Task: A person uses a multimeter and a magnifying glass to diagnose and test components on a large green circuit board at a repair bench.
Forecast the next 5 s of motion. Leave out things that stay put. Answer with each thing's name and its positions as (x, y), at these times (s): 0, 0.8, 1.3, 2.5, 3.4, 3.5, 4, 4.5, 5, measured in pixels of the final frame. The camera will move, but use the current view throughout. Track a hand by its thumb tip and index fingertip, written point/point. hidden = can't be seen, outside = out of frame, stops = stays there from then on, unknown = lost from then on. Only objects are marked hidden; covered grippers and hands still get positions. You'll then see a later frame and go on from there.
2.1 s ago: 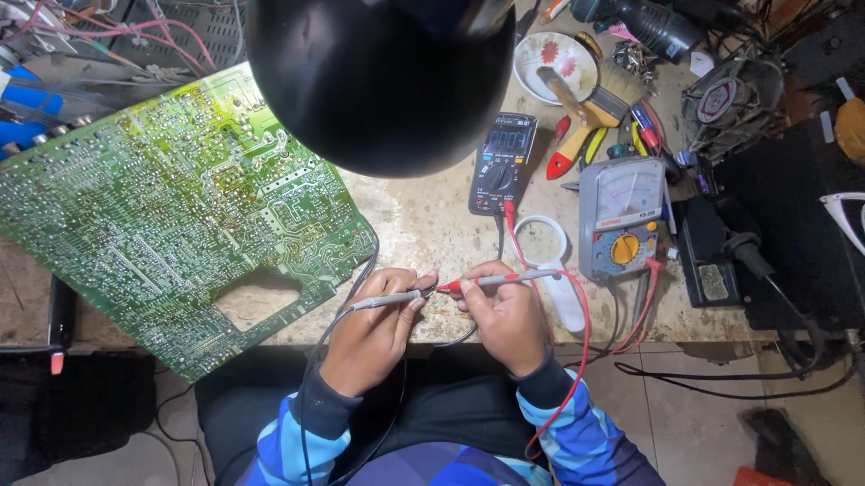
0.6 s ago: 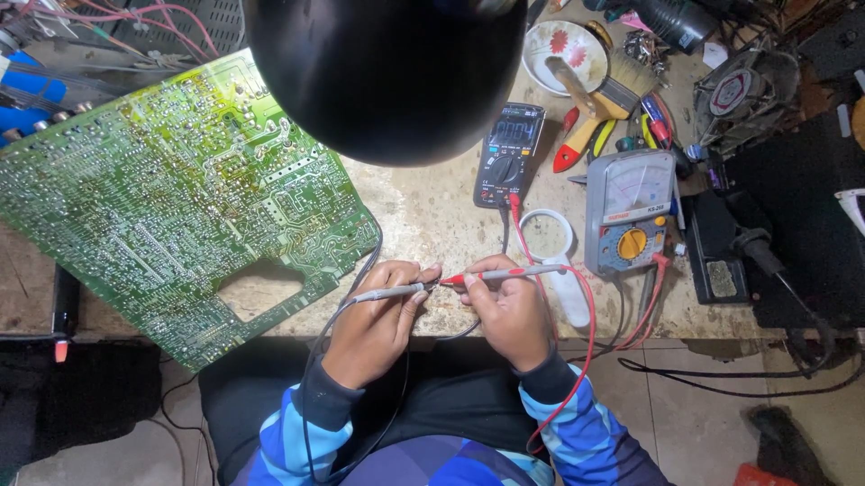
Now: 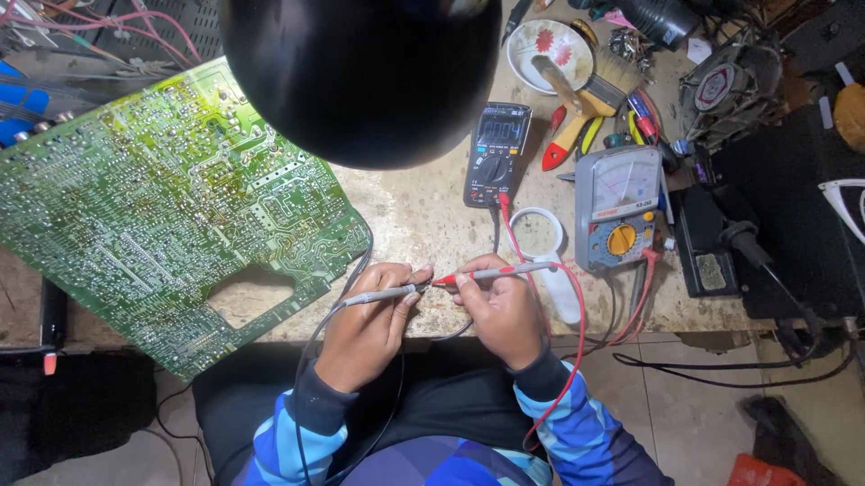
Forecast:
red and grey multimeter probe: (496, 273) (496, 273) (495, 274) (497, 275) (575, 220) (533, 231) (498, 216) (522, 204) (540, 96)
black and grey multimeter probe: (384, 294) (384, 294) (383, 294) (371, 295) (342, 303) (337, 304) (340, 305) stops
left hand: (423, 293)/(417, 287) (424, 291)/(417, 286) (424, 291)/(417, 287) (405, 296)/(414, 283) (382, 291)/(384, 283) (378, 290)/(381, 282) (383, 298)/(386, 291) (388, 303)/(394, 296) (385, 308)/(405, 297)
right hand: (460, 279)/(457, 274) (461, 280)/(457, 274) (463, 278)/(459, 272) (465, 279)/(462, 276) (547, 205)/(551, 191) (508, 206)/(513, 200) (486, 198)/(498, 200) (496, 186)/(514, 189) (520, 94)/(523, 92)

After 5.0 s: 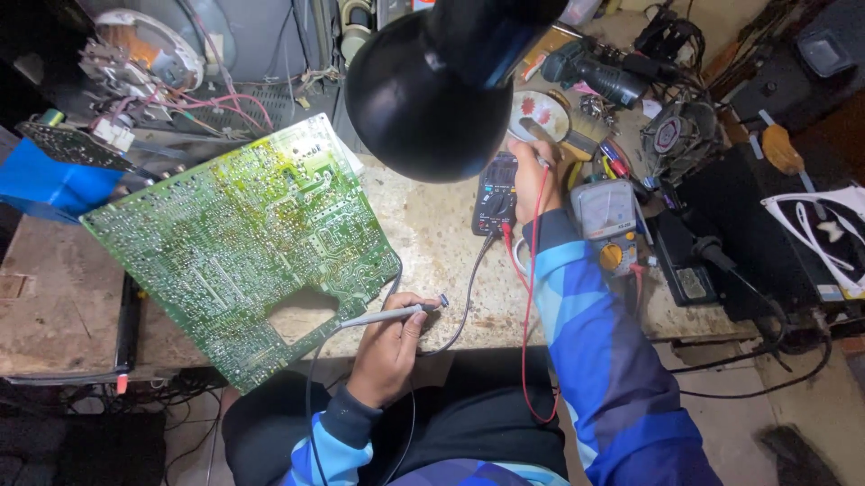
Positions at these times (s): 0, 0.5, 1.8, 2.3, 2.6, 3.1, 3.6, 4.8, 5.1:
red and grey multimeter probe: (531, 143) (506, 206) (496, 218) (514, 208) (542, 181) (533, 182) (538, 185) stops
right hand: (516, 142)/(517, 142) (488, 194)/(500, 189) (491, 193)/(499, 195) (491, 191)/(505, 200) (511, 174)/(526, 173) (503, 180)/(520, 181) stops

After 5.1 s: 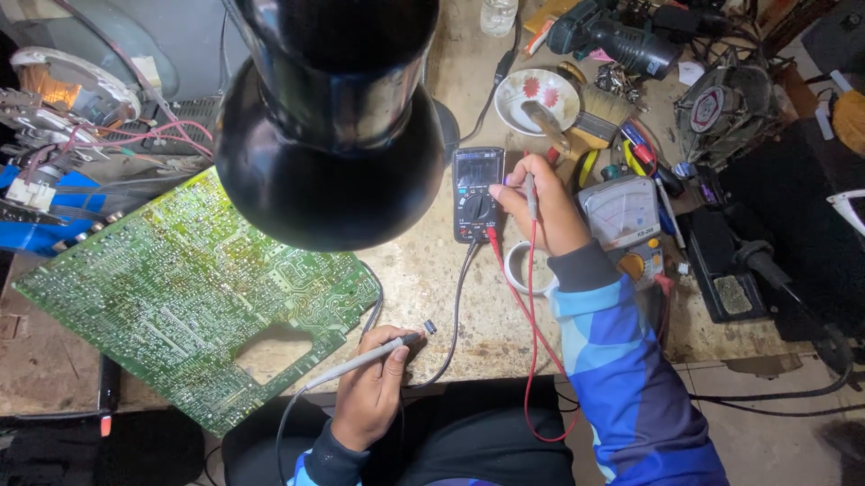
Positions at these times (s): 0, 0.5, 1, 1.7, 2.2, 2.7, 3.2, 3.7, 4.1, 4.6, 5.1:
red and grey multimeter probe: (531, 196) (535, 193) (605, 273) (499, 309) (495, 312) (491, 313) stops
black and grey multimeter probe: (364, 359) (363, 358) (361, 358) (379, 365) (380, 361) stops
right hand: (495, 188)/(517, 188) (496, 181)/(519, 185) (575, 213)/(554, 177) (460, 323)/(456, 319) (455, 327)/(446, 322) stops

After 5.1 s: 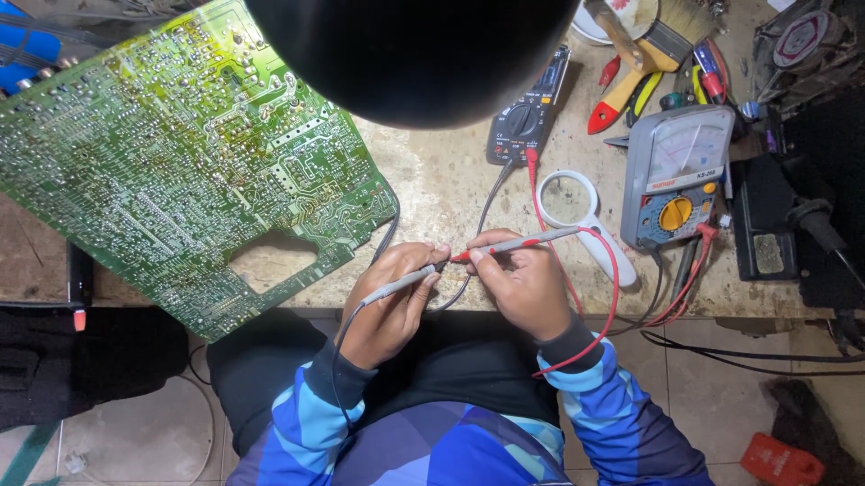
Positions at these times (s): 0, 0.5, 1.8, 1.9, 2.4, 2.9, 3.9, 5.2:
black and grey multimeter probe: (404, 282) (404, 281) (404, 282) (403, 282) (403, 282) (403, 282) (402, 282) (422, 270)
right hand: (475, 252)/(465, 247) (477, 251)/(467, 247) (477, 253)/(470, 247) (476, 253)/(469, 247) (474, 253)/(467, 246) (474, 254)/(467, 247) (475, 252)/(466, 249) (491, 236)/(485, 236)

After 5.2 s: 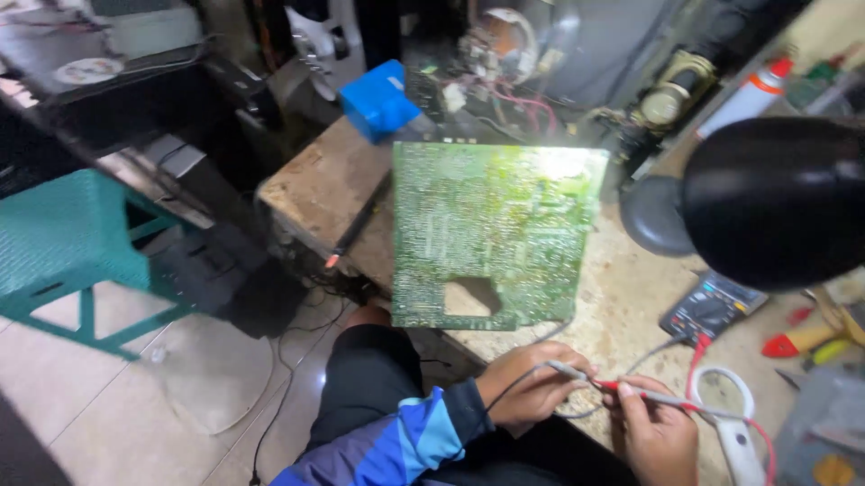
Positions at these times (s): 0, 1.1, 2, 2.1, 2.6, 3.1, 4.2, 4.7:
red and grey multimeter probe: (649, 396) (668, 407) (668, 410) (667, 411) (666, 408) stops
left hand: (585, 383)/(594, 376) (591, 386)/(602, 375) (606, 382)/(607, 377) (610, 383)/(607, 377) (608, 383)/(602, 378) (609, 384)/(605, 380) (605, 386)/(627, 381) (600, 386)/(623, 379)
right hand: (626, 386)/(619, 383) (621, 392)/(613, 383) (628, 392)/(624, 385) (628, 393)/(623, 386) (625, 390)/(621, 383) (627, 390)/(622, 383) (635, 391)/(622, 399) (637, 389)/(626, 403)

